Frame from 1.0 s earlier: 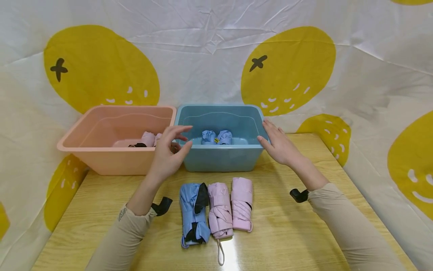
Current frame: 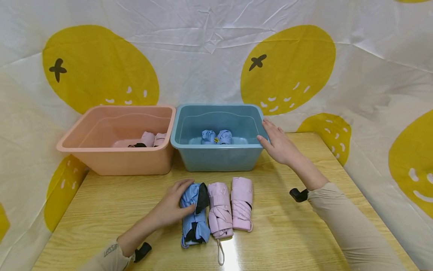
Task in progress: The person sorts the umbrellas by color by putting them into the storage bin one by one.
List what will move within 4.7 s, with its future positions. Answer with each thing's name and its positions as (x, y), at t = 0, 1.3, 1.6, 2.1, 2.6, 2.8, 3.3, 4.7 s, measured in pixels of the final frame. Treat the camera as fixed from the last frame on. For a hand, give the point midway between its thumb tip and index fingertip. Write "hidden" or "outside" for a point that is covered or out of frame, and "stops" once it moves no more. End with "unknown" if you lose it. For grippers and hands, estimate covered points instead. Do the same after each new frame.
blue folded umbrella: (196, 214) (195, 214) (193, 215) (194, 207) (202, 173) (211, 155) (225, 117) (243, 136)
left hand: (193, 193) (198, 194) (198, 194) (196, 184) (200, 150) (205, 133) (219, 94) (241, 134)

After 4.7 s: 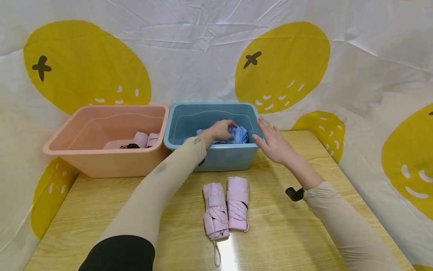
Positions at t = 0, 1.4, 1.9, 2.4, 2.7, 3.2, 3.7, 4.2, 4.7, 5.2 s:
pink folded umbrella with wrist loop: (216, 211) (216, 211) (216, 211) (216, 211) (216, 211) (215, 212) (208, 209) (203, 199) (189, 176) (158, 143)
left hand: (236, 133) (227, 133) (212, 171) (215, 195) (218, 196) (216, 197) (209, 195) (201, 185) (184, 162) (148, 128)

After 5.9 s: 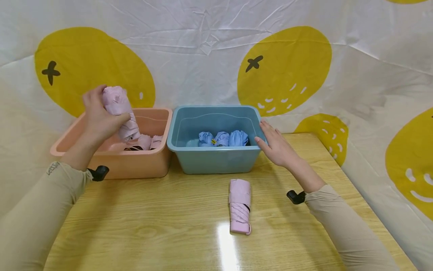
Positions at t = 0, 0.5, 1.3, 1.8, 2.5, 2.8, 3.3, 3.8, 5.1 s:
pink folded umbrella with wrist loop: (122, 113) (124, 130) (129, 140) (129, 143) stops
left hand: (114, 99) (122, 118) (126, 133) (125, 141) (133, 134) (137, 126) (155, 126) (182, 146) (244, 192)

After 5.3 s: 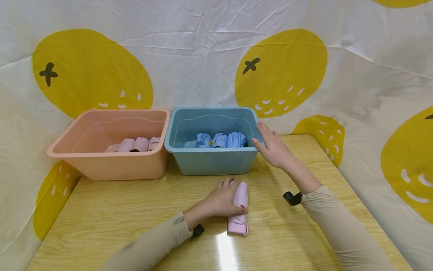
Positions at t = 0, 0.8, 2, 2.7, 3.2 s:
pink folded umbrella: (238, 208) (239, 210) (218, 192) (176, 158) (136, 133)
left hand: (244, 196) (245, 196) (222, 179) (175, 144) (134, 118)

